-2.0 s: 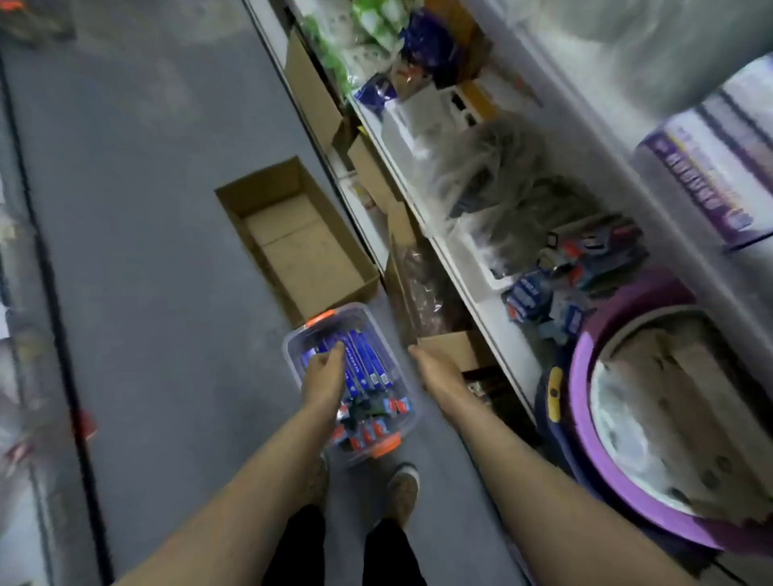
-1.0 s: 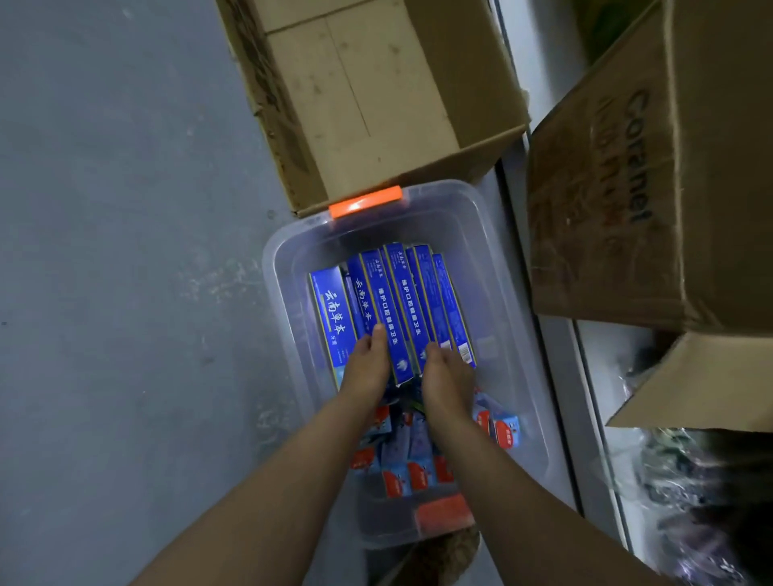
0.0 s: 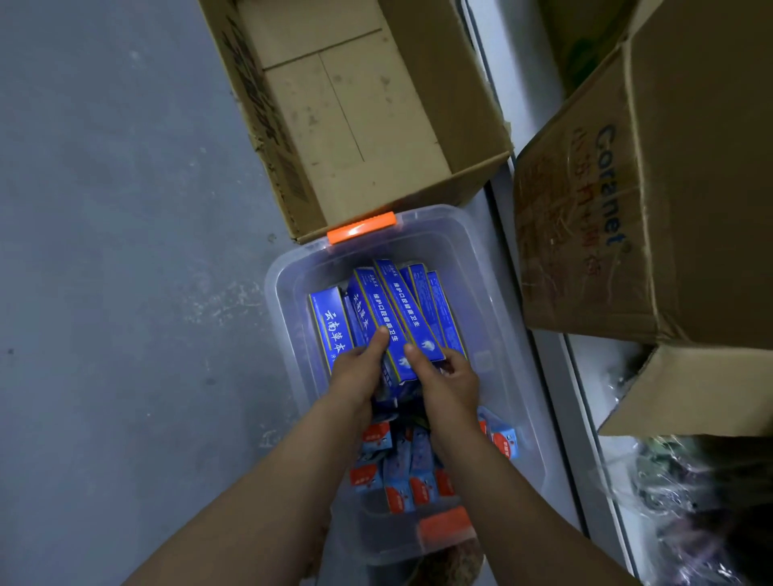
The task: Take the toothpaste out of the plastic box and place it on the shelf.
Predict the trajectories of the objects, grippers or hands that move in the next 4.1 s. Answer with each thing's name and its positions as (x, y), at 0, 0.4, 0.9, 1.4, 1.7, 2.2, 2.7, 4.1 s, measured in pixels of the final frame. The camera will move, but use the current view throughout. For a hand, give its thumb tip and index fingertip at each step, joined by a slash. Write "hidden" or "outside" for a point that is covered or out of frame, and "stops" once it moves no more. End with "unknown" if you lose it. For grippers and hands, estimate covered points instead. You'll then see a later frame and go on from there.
blue toothpaste box: (384, 324) (370, 353) hidden hidden hidden hidden hidden hidden
blue toothpaste box: (408, 312) (437, 331) hidden hidden hidden hidden hidden hidden
left hand: (384, 329)/(381, 360) (398, 356)/(413, 357) unknown
right hand: (405, 350)/(416, 353) (461, 358)/(455, 377) unknown

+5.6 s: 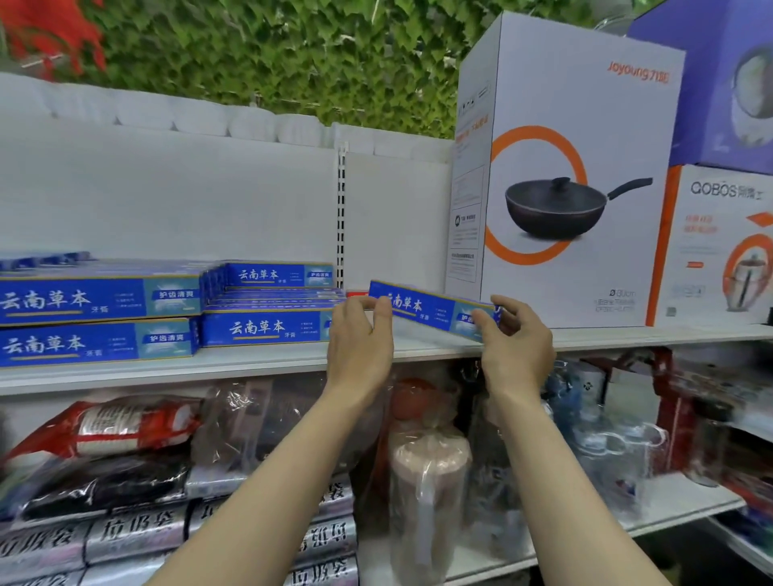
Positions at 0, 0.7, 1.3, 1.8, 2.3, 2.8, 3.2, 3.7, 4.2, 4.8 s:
blue toothpaste box: (432, 311) (290, 332) (285, 334) (276, 329) stops
left hand: (381, 296)/(379, 302) (282, 323)/(252, 312) (284, 330)/(251, 319) (178, 341)/(144, 324) outside outside outside outside outside outside
right hand: (476, 308)/(490, 298) (361, 312)/(375, 289) (364, 323)/(365, 308) (257, 334)/(278, 305) outside outside outside outside outside outside

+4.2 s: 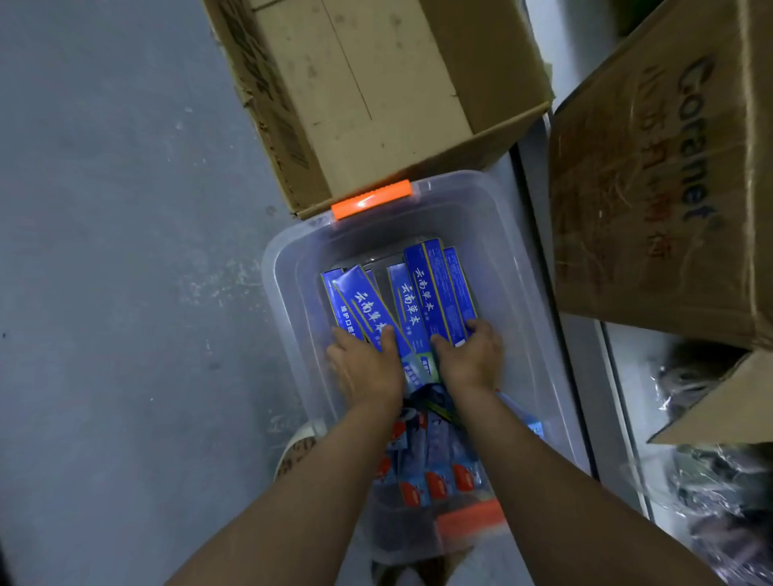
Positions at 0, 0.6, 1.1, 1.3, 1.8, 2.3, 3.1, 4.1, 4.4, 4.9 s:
blue toothpaste box: (377, 326) (380, 329) (392, 357) (398, 443) hidden hidden hidden hidden hidden hidden
blue toothpaste box: (435, 302) (433, 301) (480, 313) (630, 325) hidden hidden hidden hidden hidden hidden
left hand: (386, 326)/(336, 328) (403, 321)/(358, 327) (419, 336)/(414, 353) (404, 365)/(432, 434) unknown
right hand: (431, 339)/(464, 327) (431, 345)/(457, 345) (485, 356)/(496, 373) (698, 489)/(638, 442) unknown

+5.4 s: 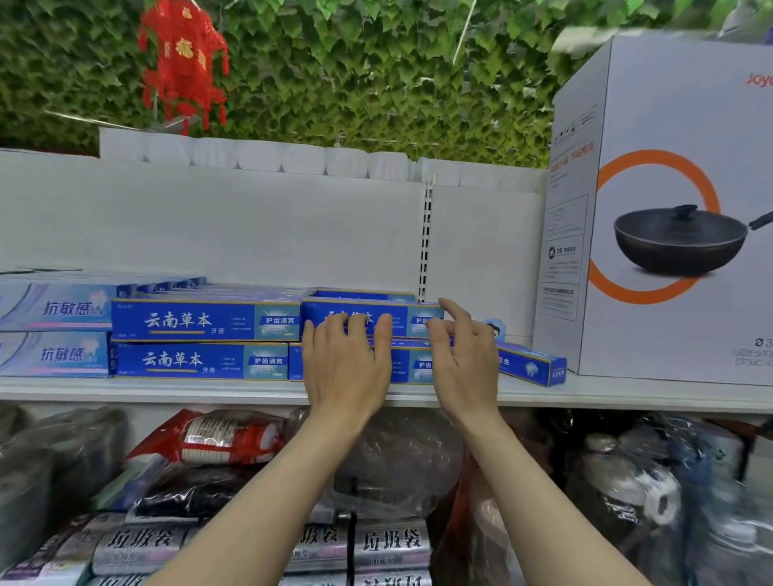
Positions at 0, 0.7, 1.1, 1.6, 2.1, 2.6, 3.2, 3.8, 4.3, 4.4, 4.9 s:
blue toothpaste box: (513, 360) (513, 360) (499, 354) (513, 294) (408, 308) (417, 304) (383, 322) (369, 318) stops
left hand: (381, 317)/(362, 324) (455, 312)/(436, 327) (469, 330)/(446, 339) (456, 317)/(434, 317) (403, 311)/(385, 316) (376, 316)/(347, 317) (375, 323)/(360, 326) (378, 312)/(353, 328) (348, 271)/(332, 284) (298, 266)/(288, 279) outside
right hand: (437, 319)/(438, 299) (495, 314)/(494, 300) (524, 362)/(538, 348) (537, 337)/(576, 305) (476, 344)/(492, 312) (481, 324)/(490, 310) (458, 322)/(456, 301) (423, 312)/(428, 297) (413, 280)/(412, 263) (374, 279)/(372, 263) outside

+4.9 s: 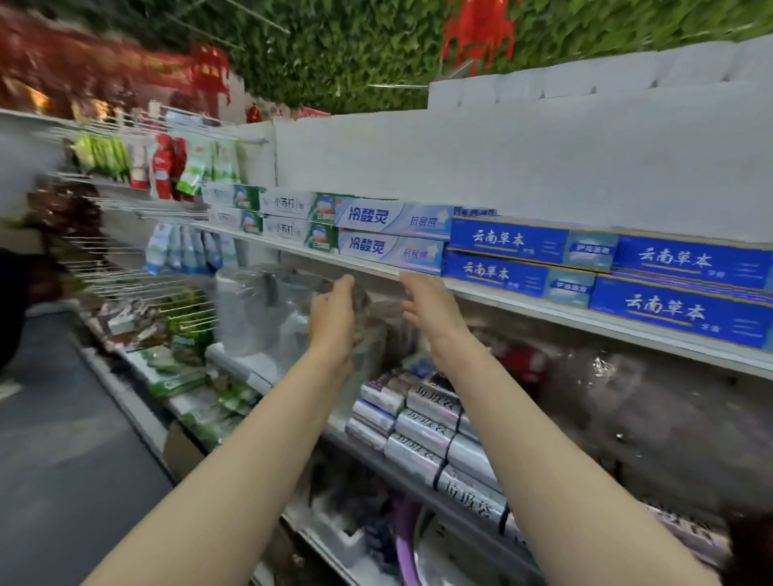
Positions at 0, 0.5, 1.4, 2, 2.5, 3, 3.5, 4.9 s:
blue toothpaste box with green end: hidden hidden outside outside outside outside outside (524, 343)
blue toothpaste box: hidden hidden outside outside outside outside outside (619, 283)
left hand: (350, 276)/(351, 291) (234, 357)/(237, 371) outside outside outside outside outside (525, 331)/(525, 333)
right hand: (394, 272)/(393, 281) (265, 361)/(261, 370) outside outside outside outside outside (670, 330)/(699, 298)

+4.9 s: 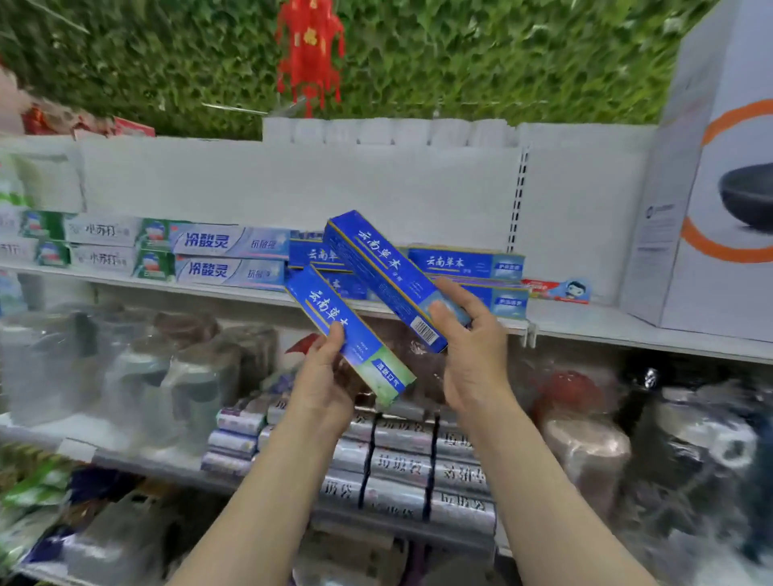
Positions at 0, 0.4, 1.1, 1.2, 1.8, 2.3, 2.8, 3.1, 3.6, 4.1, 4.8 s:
blue toothpaste box with green end: (350, 335) (469, 298) (504, 276) (508, 279) (500, 268) (482, 258) (468, 263) stops
blue toothpaste box: (396, 280) (555, 260) (600, 305) (605, 308) (588, 297) (588, 297) (588, 297) (588, 297) (588, 297) (588, 297) (600, 249)
left hand: (345, 323)/(350, 327) (475, 298)/(467, 301) (513, 278)/(505, 279) (515, 280)/(506, 281) (504, 271)/(497, 270) (462, 267)/(437, 243) (478, 274)/(459, 267) (477, 262)/(453, 260) (485, 255)/(456, 258) (563, 256)/(550, 283) (544, 261)/(524, 262)
right hand: (427, 307)/(436, 284) (581, 278)/(610, 251) (609, 316)/(633, 286) (610, 317)/(636, 286) (559, 278)/(575, 256) (536, 261)/(542, 248) (536, 262)/(540, 254) (523, 257)/(524, 254) (518, 253)/(520, 250) (608, 268)/(621, 256) (656, 273)/(668, 258)

